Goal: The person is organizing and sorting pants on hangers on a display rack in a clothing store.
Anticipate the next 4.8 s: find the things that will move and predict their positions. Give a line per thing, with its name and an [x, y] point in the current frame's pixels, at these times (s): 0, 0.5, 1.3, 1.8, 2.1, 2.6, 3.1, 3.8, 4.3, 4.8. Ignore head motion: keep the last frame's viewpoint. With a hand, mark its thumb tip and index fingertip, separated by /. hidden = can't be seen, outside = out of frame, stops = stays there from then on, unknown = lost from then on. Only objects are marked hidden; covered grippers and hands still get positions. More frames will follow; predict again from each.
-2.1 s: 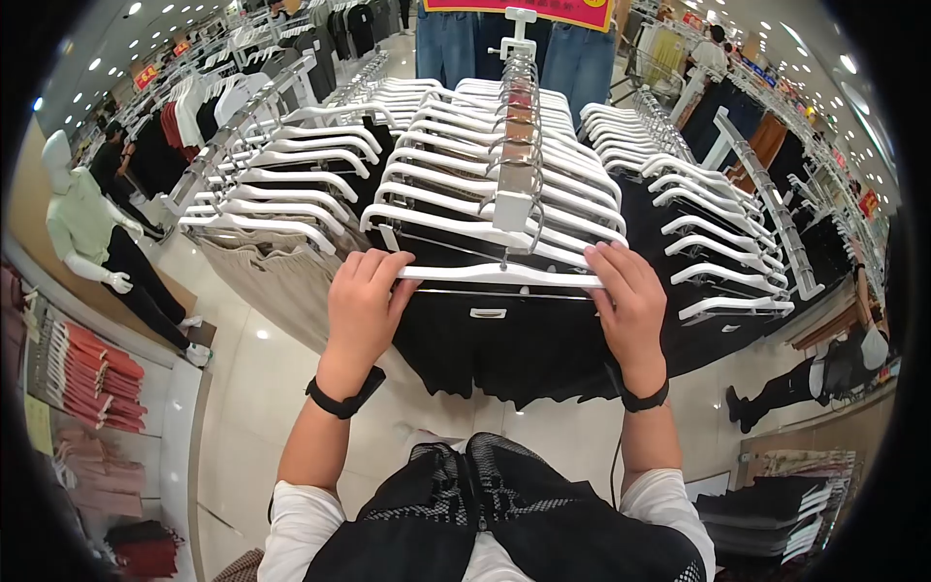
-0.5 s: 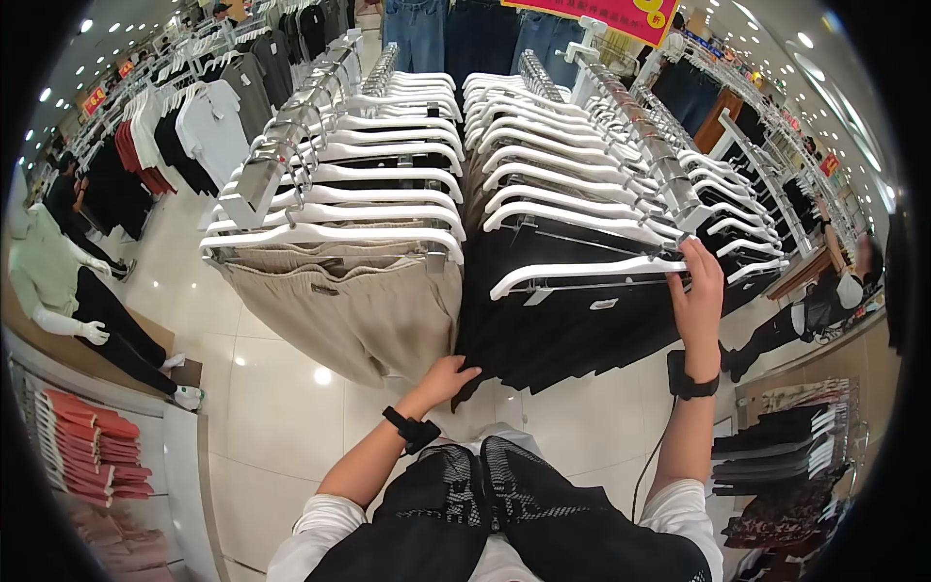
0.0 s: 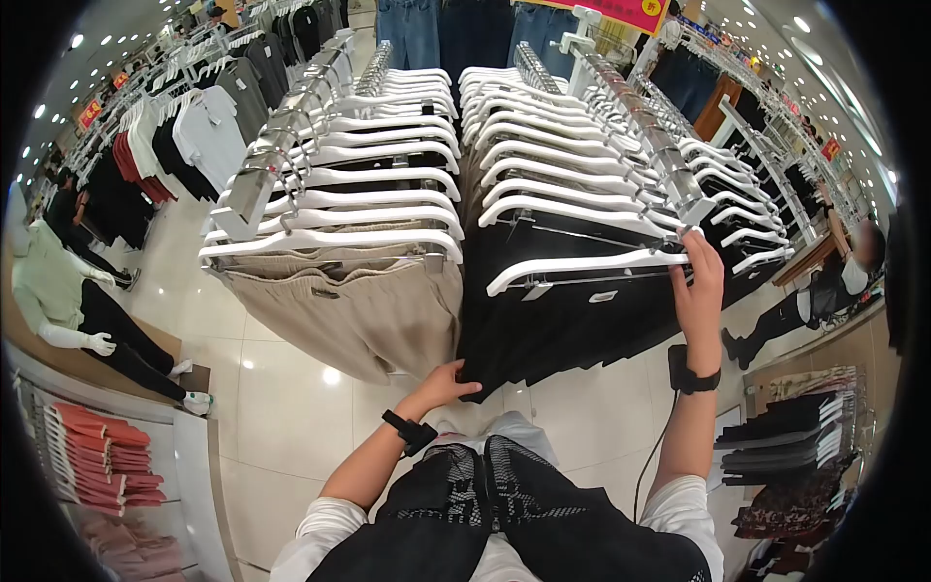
black pants on white clip hanger: [582, 317] [572, 324] [554, 321] stops
black pants on white clip hanger: [756, 279] [756, 279] [756, 279] [746, 277] [734, 289] [701, 302] [774, 296] [756, 307] [751, 317] [753, 315]
left hand: [475, 384]/[469, 375] [464, 364]/[462, 365] [618, 371]/[608, 363] [667, 322]/[660, 299] [654, 337]/[643, 327] [649, 380]/[635, 369] [692, 371]/[691, 360] [654, 385]/[649, 374] [658, 391]/[660, 385] [643, 391]/[649, 382]
right hand: [677, 266]/[684, 234] [686, 268]/[695, 239] [783, 277]/[789, 268] [762, 279]/[765, 269] [744, 301]/[744, 290] [704, 339]/[698, 334] [768, 328]/[749, 320] [762, 347]/[744, 340] [750, 372]/[733, 366] [746, 372]/[731, 367]

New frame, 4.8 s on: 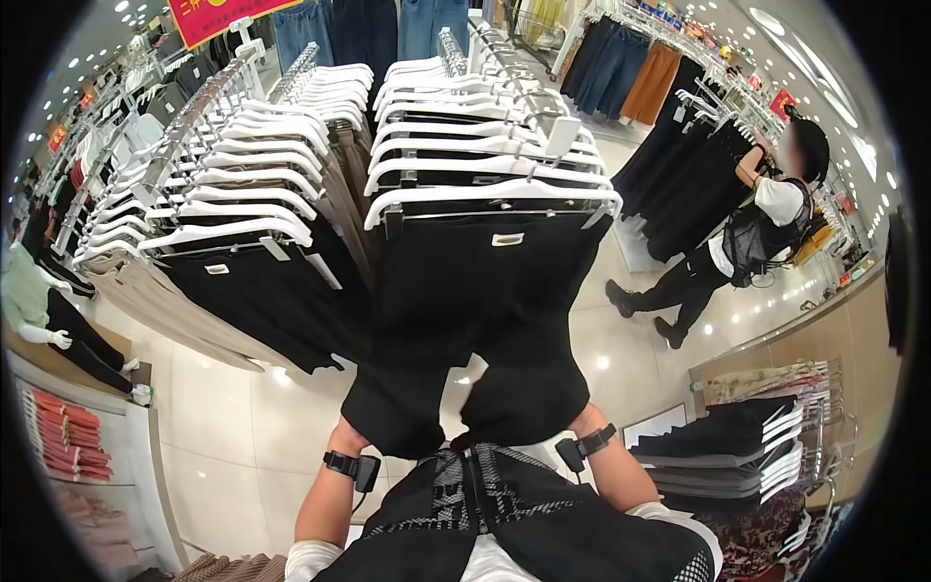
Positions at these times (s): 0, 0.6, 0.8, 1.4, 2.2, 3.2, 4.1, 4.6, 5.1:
black pants on white clip hanger: [483, 298] [534, 294] [535, 288] [537, 283] [488, 286] [517, 288] [536, 286] [489, 280] [498, 283]
left hand: [364, 388]/[388, 379] [475, 379]/[486, 368] [468, 387]/[481, 377] [445, 389]/[463, 374] [394, 382]/[413, 373] [467, 386]/[469, 382] [466, 394]/[469, 386] [411, 408]/[423, 401] [412, 378]/[416, 378]
right hand: [545, 385]/[527, 375] [580, 360]/[562, 354] [591, 348]/[570, 347] [593, 330]/[572, 334] [549, 350]/[523, 353] [570, 337]/[548, 344] [553, 340]/[537, 331] [545, 364]/[541, 361] [535, 373]/[536, 366]

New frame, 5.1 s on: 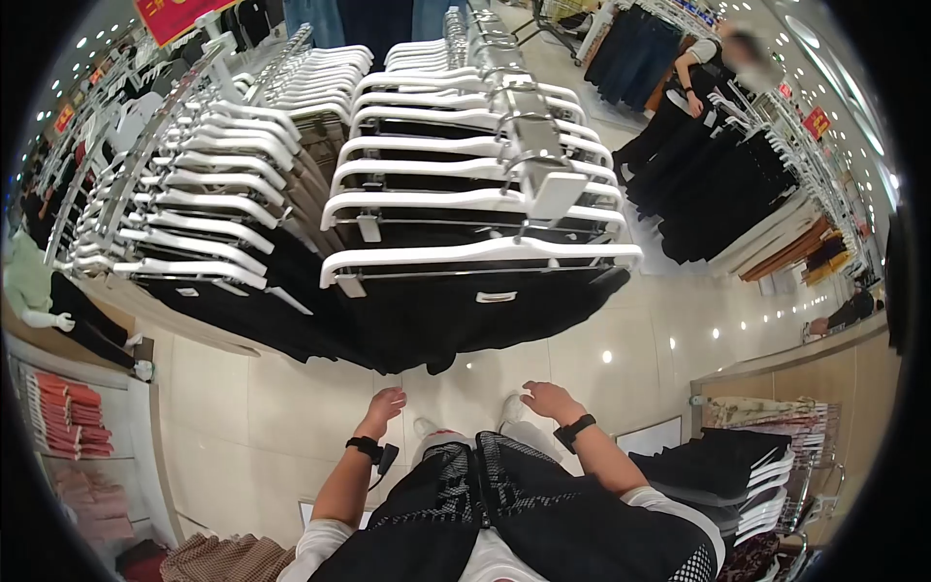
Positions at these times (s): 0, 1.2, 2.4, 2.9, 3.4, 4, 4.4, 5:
light gray pants on white clip hanger: hidden hidden hidden hidden [473, 69] [463, 66] [450, 89] [457, 120]
left hand: [395, 391]/[400, 389] [492, 373]/[491, 377] [540, 199]/[537, 208] [517, 137]/[508, 144] [513, 144]/[504, 152] [500, 111]/[493, 128] [486, 128]/[483, 145] [490, 147]/[488, 161]
right hand: [522, 398]/[526, 388] [615, 292]/[609, 288] [587, 154]/[580, 158] [546, 109]/[540, 113] [509, 79]/[491, 76] [499, 58]/[486, 60] [480, 58]/[470, 63] [418, 74]/[407, 83]

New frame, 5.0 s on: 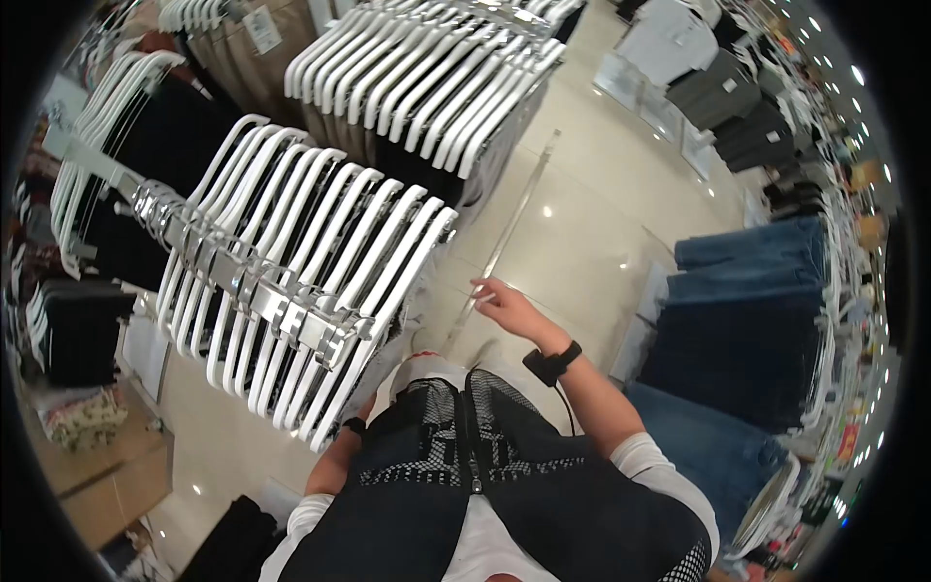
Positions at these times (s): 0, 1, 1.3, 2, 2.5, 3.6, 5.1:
light gray pants on white clip hanger: [390, 342] [446, 361] [469, 387] [435, 378] [409, 342] [413, 375] [444, 255]
left hand: [382, 386]/[371, 374] [436, 433]/[439, 426] [433, 451]/[431, 434] [417, 426]/[421, 417] [409, 402]/[401, 400] [381, 399]/[366, 390] [477, 191]/[441, 197]
right hand: [477, 308]/[473, 283] [487, 291]/[475, 283] [502, 285]/[492, 285] [503, 296]/[497, 296] [461, 281]/[451, 272] [471, 274]/[463, 248] [585, 176]/[571, 168]

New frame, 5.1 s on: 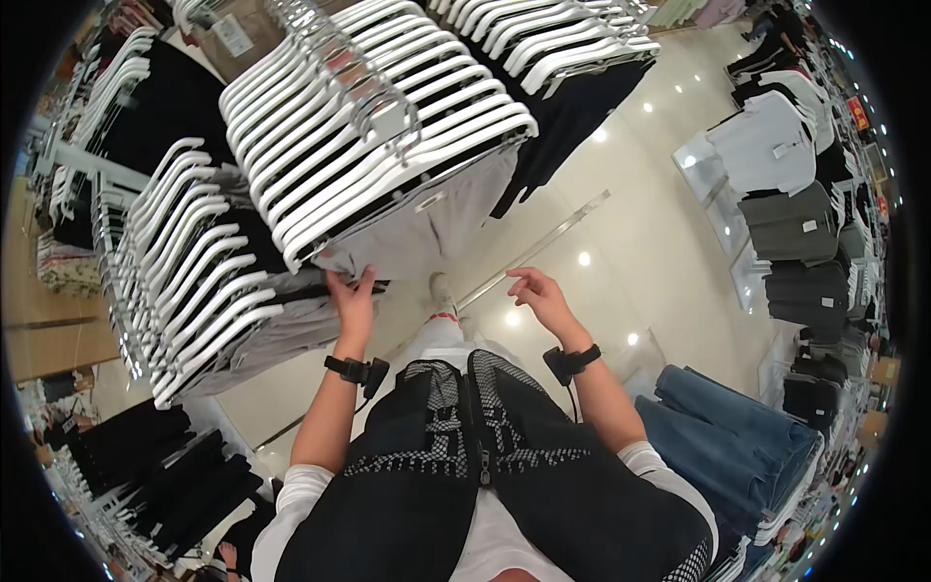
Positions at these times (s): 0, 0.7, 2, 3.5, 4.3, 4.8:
gray pants on white clip hanger: [422, 230] [448, 227] [453, 225] [424, 266] [409, 233] hidden
dark navy pants on white clip hanger: [575, 116] [575, 116] [575, 116] [575, 116] [575, 116] [583, 148]
left hand: [368, 267]/[340, 255] [395, 265]/[388, 254] [421, 306]/[418, 309] [407, 304]/[399, 313] [545, 177]/[506, 163] [518, 187]/[503, 181]
right hand: [517, 291]/[507, 274] [499, 181]/[499, 149] [542, 191]/[512, 172] [537, 186]/[526, 167] [631, 106]/[640, 82] [625, 106]/[618, 82]

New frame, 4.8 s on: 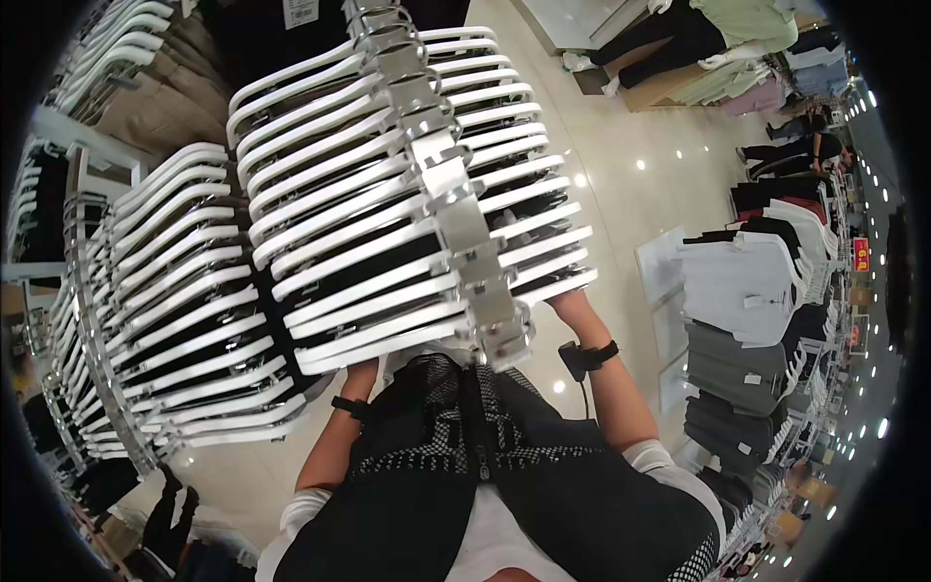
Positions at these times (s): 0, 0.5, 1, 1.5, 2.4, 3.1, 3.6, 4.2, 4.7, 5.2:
dark navy pants on white clip hanger: [451, 329] [441, 333] [417, 323] [532, 307] [560, 267] [592, 270] [511, 302] [487, 306] [547, 273] [564, 265]
left hand: [379, 334]/[368, 319] [385, 321]/[375, 310] [450, 346]/[415, 343] [570, 294]/[559, 265] [585, 237]/[552, 227] [623, 237]/[616, 231] [570, 250]/[542, 243] [553, 246]/[519, 253] [587, 202]/[586, 238] [611, 173]/[616, 204]
right hand: [528, 291]/[538, 251] [524, 306]/[518, 271] [577, 238]/[561, 191] [577, 203]/[553, 156] [577, 132]/[540, 102] [536, 83]/[502, 57] [509, 61]/[478, 43] [499, 57]/[440, 43] [490, 45]/[463, 43] [483, 48]/[466, 51]

